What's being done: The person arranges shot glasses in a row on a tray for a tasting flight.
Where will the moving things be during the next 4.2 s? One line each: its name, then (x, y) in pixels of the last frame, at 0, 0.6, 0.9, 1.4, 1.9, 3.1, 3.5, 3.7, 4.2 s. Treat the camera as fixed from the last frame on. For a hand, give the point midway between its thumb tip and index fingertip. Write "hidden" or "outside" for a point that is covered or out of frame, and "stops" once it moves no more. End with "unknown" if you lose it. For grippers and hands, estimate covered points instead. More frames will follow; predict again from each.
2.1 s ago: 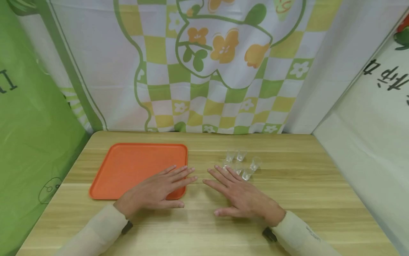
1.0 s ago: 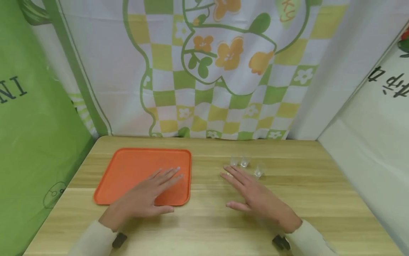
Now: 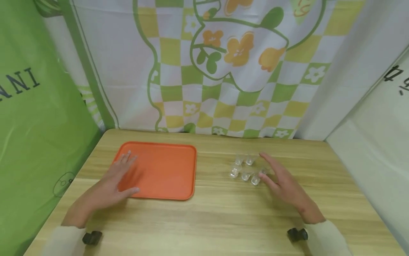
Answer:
clear shot glass: (264, 172) (264, 172) (264, 172) (266, 168) (265, 167) (267, 164) (261, 160) (257, 158) (241, 156)
left hand: (142, 171) (124, 171) (121, 174) stops
right hand: (261, 164) (267, 161) (268, 161) (266, 163) (265, 164) (268, 160) (263, 156) (258, 154) (242, 152)

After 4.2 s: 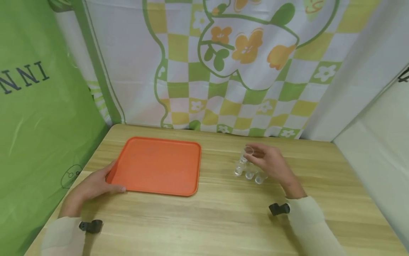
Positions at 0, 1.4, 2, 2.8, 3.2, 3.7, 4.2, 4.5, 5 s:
clear shot glass: (247, 154) (191, 158) (170, 159) (149, 157) (142, 156) (138, 156) stops
right hand: (247, 151) (190, 156) (169, 156) (147, 154) (140, 153) (135, 153) stops

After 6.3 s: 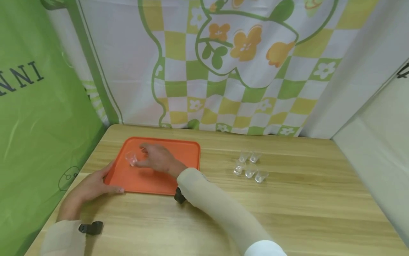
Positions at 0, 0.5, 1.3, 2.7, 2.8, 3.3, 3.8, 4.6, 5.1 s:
right hand: (140, 155) (145, 153) (164, 157) (233, 159) (239, 159) (258, 159) (260, 164) (261, 172) (261, 173)

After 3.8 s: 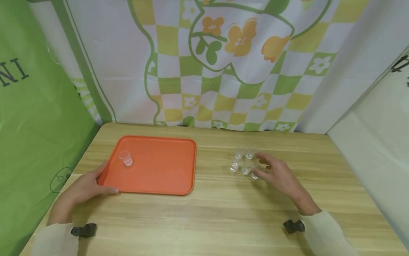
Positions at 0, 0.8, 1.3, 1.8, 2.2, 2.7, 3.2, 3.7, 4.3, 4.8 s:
clear shot glass: (256, 174) (257, 172) (258, 172) (260, 174) (261, 176) (255, 175) (240, 174) (222, 172) (201, 166) (187, 164)
right hand: (256, 161) (258, 169) (257, 170) (259, 172) (260, 174) (254, 174) (240, 174) (221, 173) (201, 168) (186, 165)

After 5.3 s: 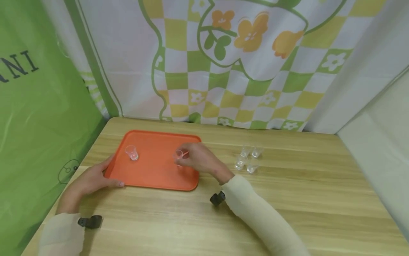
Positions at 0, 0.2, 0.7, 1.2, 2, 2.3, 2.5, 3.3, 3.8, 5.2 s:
clear shot glass: (179, 158) (172, 157) (162, 155) (153, 152) (146, 151) (145, 152) stops
right hand: (180, 159) (173, 158) (162, 155) (153, 151) (145, 149) (144, 150) (144, 150) (144, 149) (145, 150) (228, 153)

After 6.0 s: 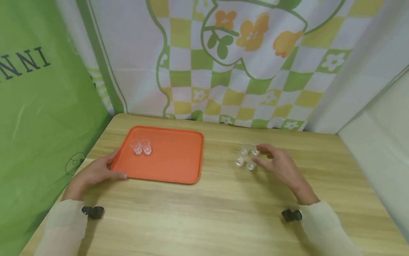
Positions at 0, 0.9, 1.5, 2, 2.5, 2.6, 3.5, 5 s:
clear shot glass: (251, 164) (252, 163) (253, 163) (253, 163) (263, 156) (263, 154) (249, 147) (195, 151)
right hand: (257, 152) (256, 160) (253, 161) (254, 162) (262, 154) (263, 153) (249, 146) (196, 152)

